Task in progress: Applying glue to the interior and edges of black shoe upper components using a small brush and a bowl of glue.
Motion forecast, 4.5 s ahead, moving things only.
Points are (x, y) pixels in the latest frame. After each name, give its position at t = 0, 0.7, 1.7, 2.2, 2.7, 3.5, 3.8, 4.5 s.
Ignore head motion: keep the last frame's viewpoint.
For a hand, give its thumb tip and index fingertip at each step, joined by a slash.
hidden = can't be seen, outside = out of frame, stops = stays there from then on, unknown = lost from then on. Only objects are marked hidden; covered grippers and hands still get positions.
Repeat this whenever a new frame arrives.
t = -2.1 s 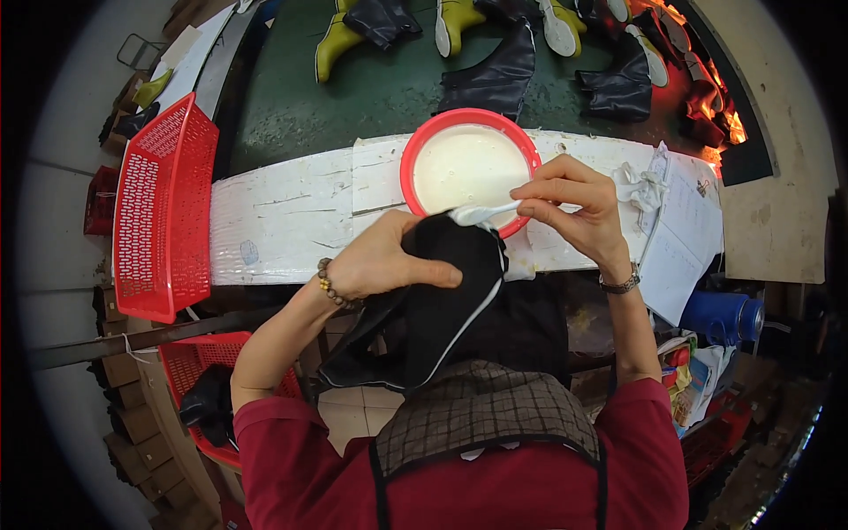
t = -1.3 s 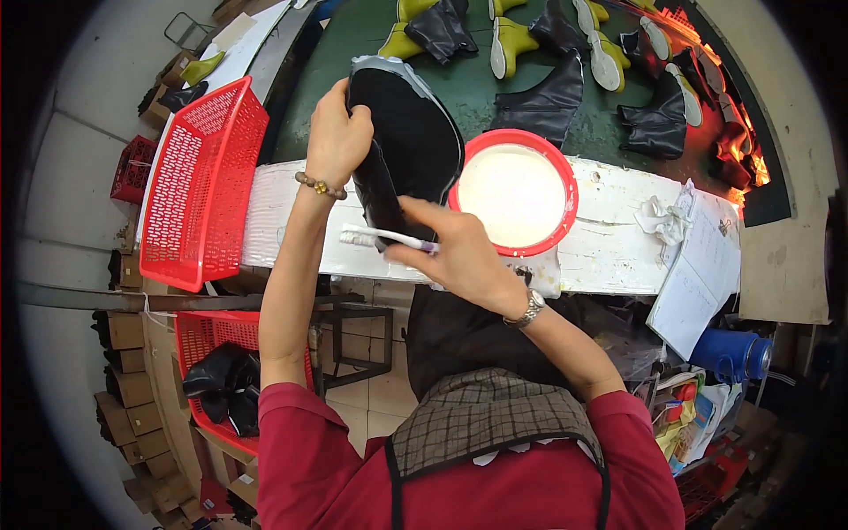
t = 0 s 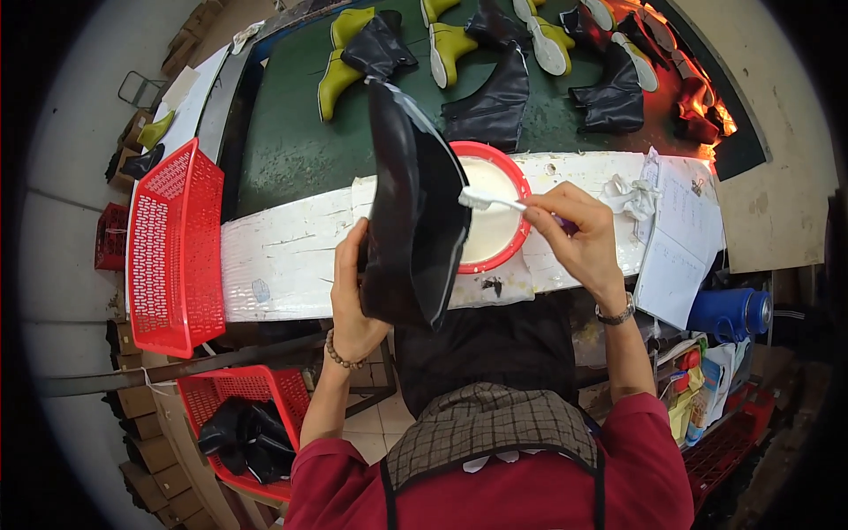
white and purple toothbrush: (514, 205) (513, 206) (525, 206) (507, 206) (471, 197) (444, 212) (486, 130) (567, 144)
black leather boot upper: (413, 212) (417, 186) (354, 216) (360, 246) (410, 280) (468, 313) (417, 247) (404, 117)
left hand: (405, 282)/(359, 221) (419, 267)/(340, 209) (323, 289)/(305, 243) (305, 311)/(314, 263) (337, 338)/(348, 326) (379, 346)/(414, 330) (364, 320)/(388, 282) (358, 152)/(370, 125)
right hand: (530, 215)/(528, 204) (529, 216)/(526, 201) (538, 205)/(540, 199) (518, 207)/(512, 190) (492, 194)/(485, 184) (467, 208)/(460, 193) (500, 148)/(496, 140) (566, 154)/(561, 156)

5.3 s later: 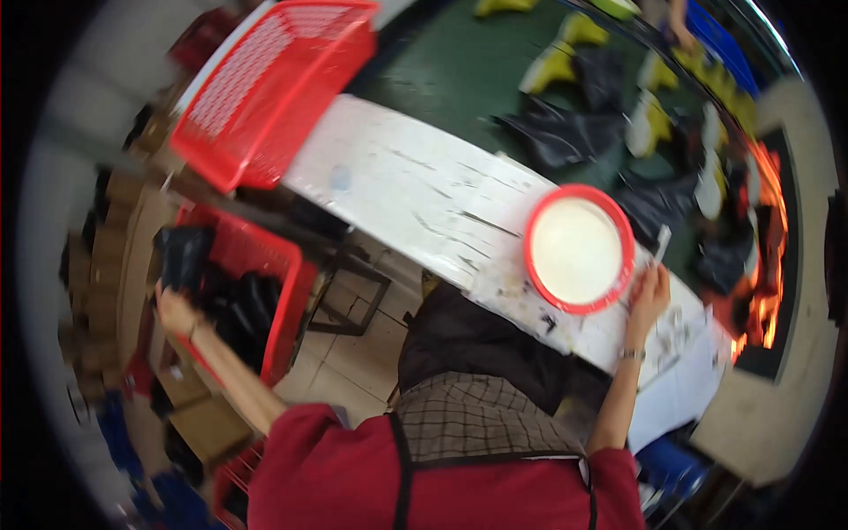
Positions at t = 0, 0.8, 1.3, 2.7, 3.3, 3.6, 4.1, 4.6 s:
white and purple toothbrush: (659, 254) (604, 303) (621, 298) (611, 278) (614, 296) (618, 290) (616, 266) (619, 271)
black leather boot upper: (186, 256) (406, 165) (454, 189) (468, 180) (454, 163) (485, 158) (564, 202) (587, 200)
left hand: (174, 286)/(175, 278) (368, 169)/(359, 140) (435, 162)/(433, 147) (457, 173)/(449, 134) (402, 222)/(415, 166) (416, 217)/(418, 168) (467, 259)/(445, 199) (492, 245)/(472, 182)
right hand: (654, 268)/(647, 266) (611, 315)/(615, 310) (626, 314)/(630, 304) (619, 289)/(623, 279) (620, 308)/(624, 302) (618, 302)/(625, 293) (616, 281)/(623, 269) (624, 284)/(628, 275)

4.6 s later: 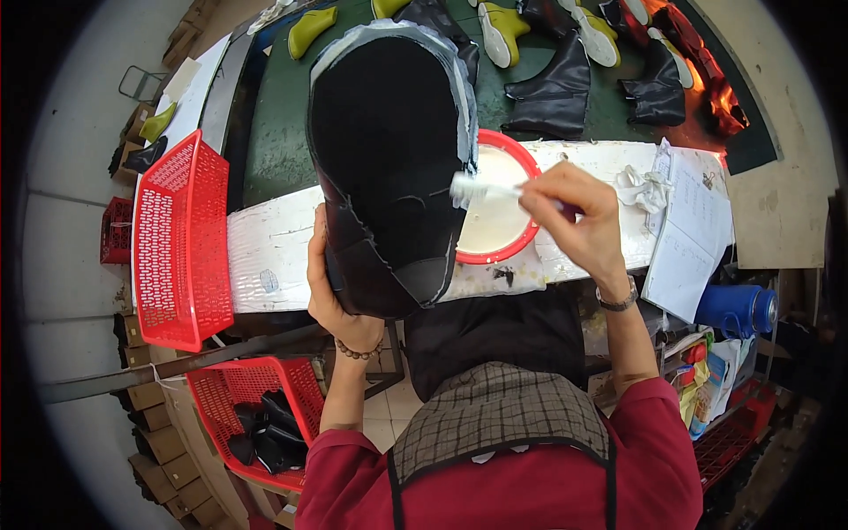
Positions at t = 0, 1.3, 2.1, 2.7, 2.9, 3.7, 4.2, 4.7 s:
white and purple toothbrush: (510, 192) (499, 190) (483, 191) (512, 186) (530, 184) (566, 165) (566, 152) (557, 155)
black leather boot upper: (391, 172) (406, 253) (463, 259) (421, 253) (403, 226) (332, 76) (347, 63) (347, 63)
black leather boot upper: hidden hidden hidden hidden hidden hidden (251, 456) (275, 457)
left hand: (377, 260)/(315, 229) (323, 265)/(326, 239) (381, 284)/(397, 247) (331, 249)/(336, 221) (332, 244)/(328, 218) (312, 109)/(299, 80) (237, 309)/(228, 292) (234, 448)/(244, 448)
right hand: (525, 200)/(522, 188) (524, 189)/(518, 176) (512, 188)/(502, 172) (528, 192)/(524, 176) (541, 190)/(538, 177) (566, 177)/(561, 179) (572, 164)/(566, 172) (565, 170)/(557, 179)

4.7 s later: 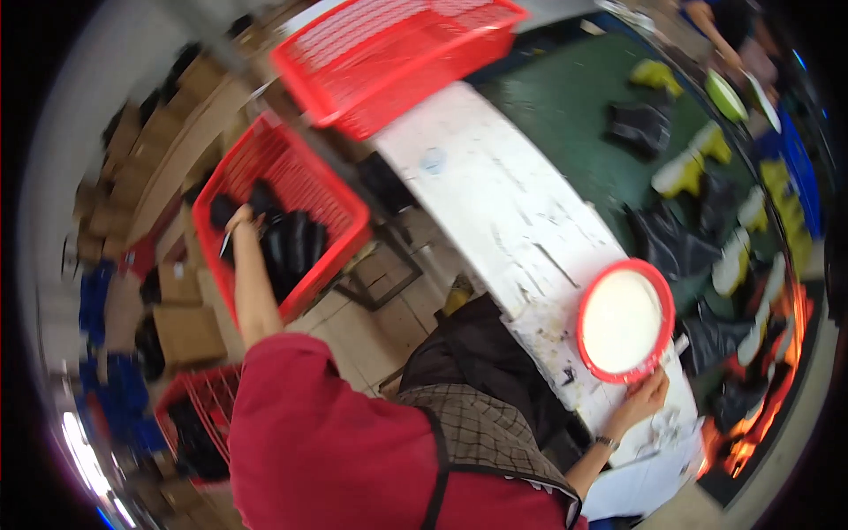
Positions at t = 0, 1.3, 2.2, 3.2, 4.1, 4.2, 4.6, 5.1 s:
white and purple toothbrush: (669, 358) (639, 355) (652, 352) (562, 267) (657, 348) (653, 357) (660, 358) (638, 363)
black leather boot upper: (258, 241) (538, 362) (599, 320) (596, 216) (571, 192) (582, 202) (629, 300) (620, 274)
left hand: (242, 198)/(248, 207) (539, 371)/(553, 351) (596, 300)/(604, 289) (555, 163)/(567, 153) (531, 258)/(536, 224) (533, 265)/(543, 232) (548, 314)/(586, 277) (542, 310)/(574, 262)
right hand: (661, 370)/(650, 367) (624, 360)/(627, 364) (649, 361)/(660, 353) (532, 287)/(568, 260) (636, 348)/(652, 338) (647, 370)/(659, 366) (658, 371)/(665, 364) (643, 374)/(650, 366)

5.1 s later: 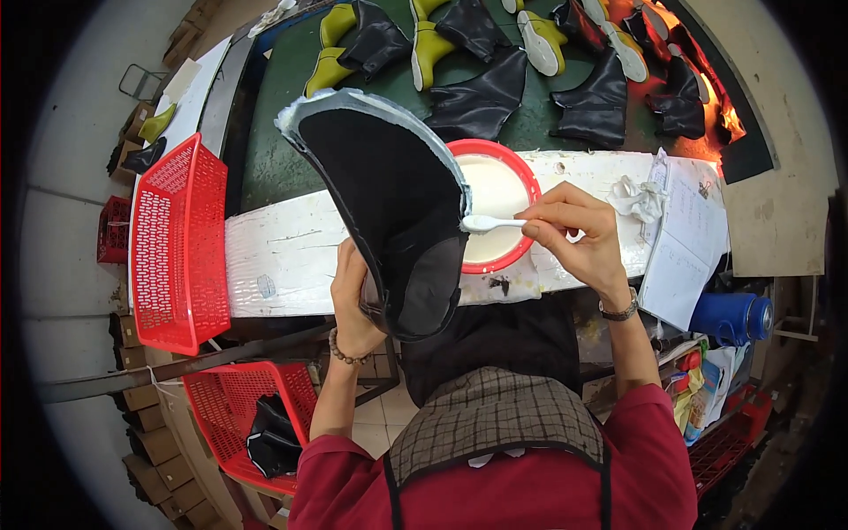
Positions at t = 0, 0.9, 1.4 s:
white and purple toothbrush: (514, 223) (483, 279) (529, 209)
black leather boot upper: (391, 212) (291, 167) (342, 204)
left hand: (408, 293)/(378, 240) (374, 218)/(348, 193) (333, 282)/(333, 244)
right hand: (529, 222)/(525, 210) (501, 283)/(499, 262) (539, 207)/(543, 201)

